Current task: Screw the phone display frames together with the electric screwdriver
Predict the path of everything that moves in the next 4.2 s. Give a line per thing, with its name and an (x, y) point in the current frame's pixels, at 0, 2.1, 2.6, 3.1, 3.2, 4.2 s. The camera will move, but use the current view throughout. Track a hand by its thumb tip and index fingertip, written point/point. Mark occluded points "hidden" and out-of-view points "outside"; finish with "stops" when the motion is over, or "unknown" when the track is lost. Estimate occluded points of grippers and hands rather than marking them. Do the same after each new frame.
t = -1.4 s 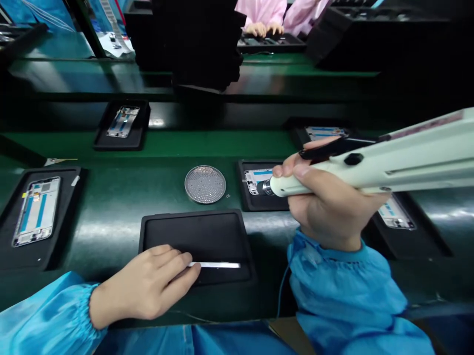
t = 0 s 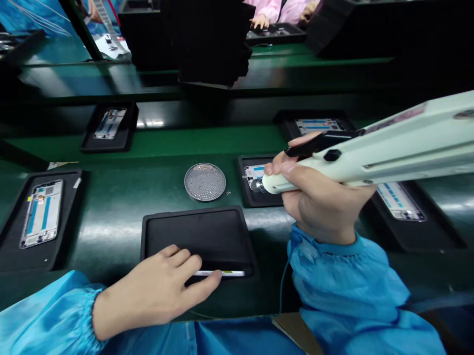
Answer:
white electric screwdriver: (370, 153) (382, 119) outside (277, 129) (267, 128) (230, 139)
phone display frame: (204, 273) (160, 126) stops
phone display frame: (320, 126) (340, 101) (268, 177) (198, 251) (198, 250) (200, 237)
black foam tray: (317, 128) (315, 112) (259, 177) (200, 246) (199, 245) (206, 245)
left hand: (190, 278)/(216, 271) (287, 141)/(284, 132) unknown
right hand: (282, 165)/(298, 150) (344, 121)/(342, 130) (408, 117)/(439, 112) (230, 145)/(239, 134) (222, 146)/(231, 134) (203, 153)/(207, 147)

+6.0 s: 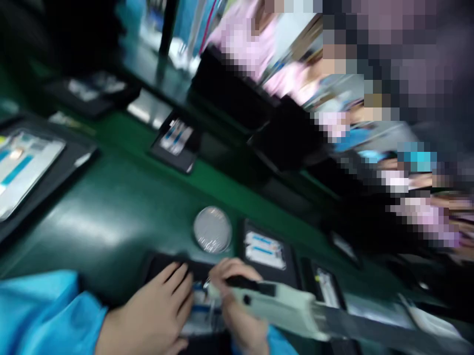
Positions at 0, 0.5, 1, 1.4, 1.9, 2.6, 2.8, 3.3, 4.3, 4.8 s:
white electric screwdriver: hidden (348, 282) (409, 305) (435, 321) (430, 318) (423, 311) (408, 304) (458, 317) outside hidden
phone display frame: (194, 311) (189, 309) (183, 307) (178, 317) (177, 320) (175, 318) (170, 286) (155, 253) (194, 143) (194, 143)
black foam tray: (191, 301) (191, 301) (191, 301) (191, 301) (191, 301) (191, 301) (191, 301) (168, 265) (195, 150) (195, 150)
phone display frame: (327, 290) (327, 290) (327, 290) (327, 290) (327, 290) (327, 290) (327, 290) (327, 290) (321, 277) (346, 304)
black foam tray: (326, 291) (326, 291) (326, 291) (326, 291) (326, 291) (326, 291) (326, 291) (326, 291) (325, 293) (364, 335)

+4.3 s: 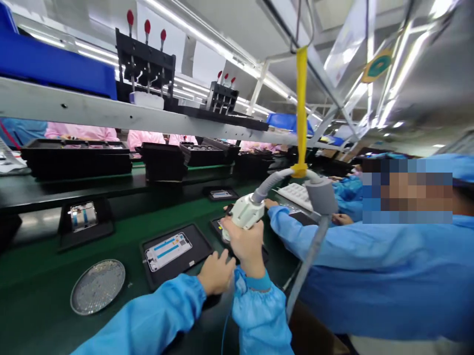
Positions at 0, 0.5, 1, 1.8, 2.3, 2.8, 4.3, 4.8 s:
white electric screwdriver: (243, 215) (358, 227) (243, 236) (117, 246) (115, 247) (87, 302) (79, 307) (129, 262)
phone display frame: (226, 232) (237, 244) outside outside outside outside outside outside
black foam tray: (231, 241) (245, 254) outside outside stops
left hand: (231, 282)/(230, 268) (246, 294)/(242, 279) outside outside outside outside outside outside
right hand: (223, 218)/(226, 217) (311, 225)/(323, 225) unknown

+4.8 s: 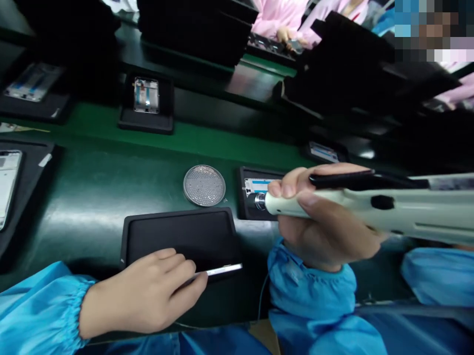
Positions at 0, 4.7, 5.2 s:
white electric screwdriver: (385, 207) (405, 176) (249, 148)
phone display frame: (204, 273) (191, 113) (191, 113)
phone display frame: (324, 152) hidden (206, 275)
black foam tray: (324, 154) hidden (193, 250)
right hand: (300, 190)/(321, 175) (327, 163)/(343, 159) (212, 152)/(220, 146)

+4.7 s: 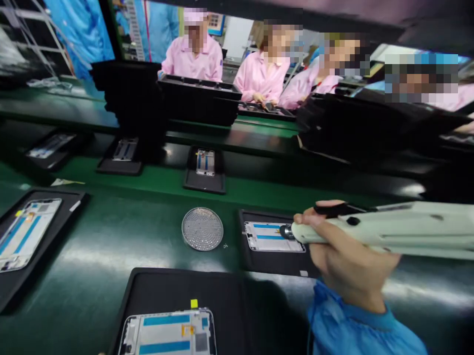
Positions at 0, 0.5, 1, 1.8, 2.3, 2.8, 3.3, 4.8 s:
white electric screwdriver: (385, 229) (237, 195) (233, 195) (222, 281) (201, 279) (200, 281) (307, 263) (373, 269)
phone display frame: hidden (194, 326) (199, 319) (188, 318) (189, 320) (190, 322) (189, 344) outside
black foam tray: hidden (190, 303) (193, 319) stops
right hand: (307, 211)/(323, 208) (207, 197)/(214, 192) (206, 199)/(214, 195) (202, 280)/(196, 259) (187, 281)/(181, 262) (185, 281)/(179, 270) (274, 243)/(280, 231) (280, 241)/(295, 233)

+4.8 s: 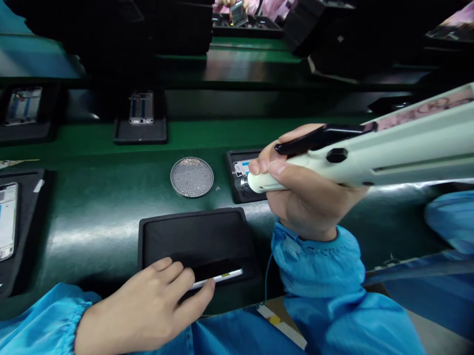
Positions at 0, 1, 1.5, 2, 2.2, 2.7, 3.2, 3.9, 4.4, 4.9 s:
white electric screwdriver: (370, 153) (368, 154) (360, 153) (353, 154) (350, 152) (341, 155) (357, 154) (319, 153) (271, 166) (271, 166)
phone display frame: (201, 283) (203, 283) (203, 282) (203, 284) (203, 285) (203, 283) (199, 277) (191, 337) (129, 342) outside
left hand: (184, 291)/(210, 281) (190, 291)/(220, 278) (192, 300)/(214, 282) (189, 301)/(209, 285) (184, 308)/(204, 289) (185, 307)/(203, 288) (177, 276)/(201, 268) (168, 294)/(174, 287) (121, 279)/(134, 297) (100, 309)/(112, 342)
right hand: (269, 161)/(287, 145) (268, 155)/(287, 145) (267, 160)/(284, 148) (267, 160)/(282, 144) (270, 161)/(282, 146) (267, 155)/(284, 147) (274, 150)/(292, 145) (247, 166)/(260, 149) (330, 218)/(378, 188) (141, 327)/(146, 317)

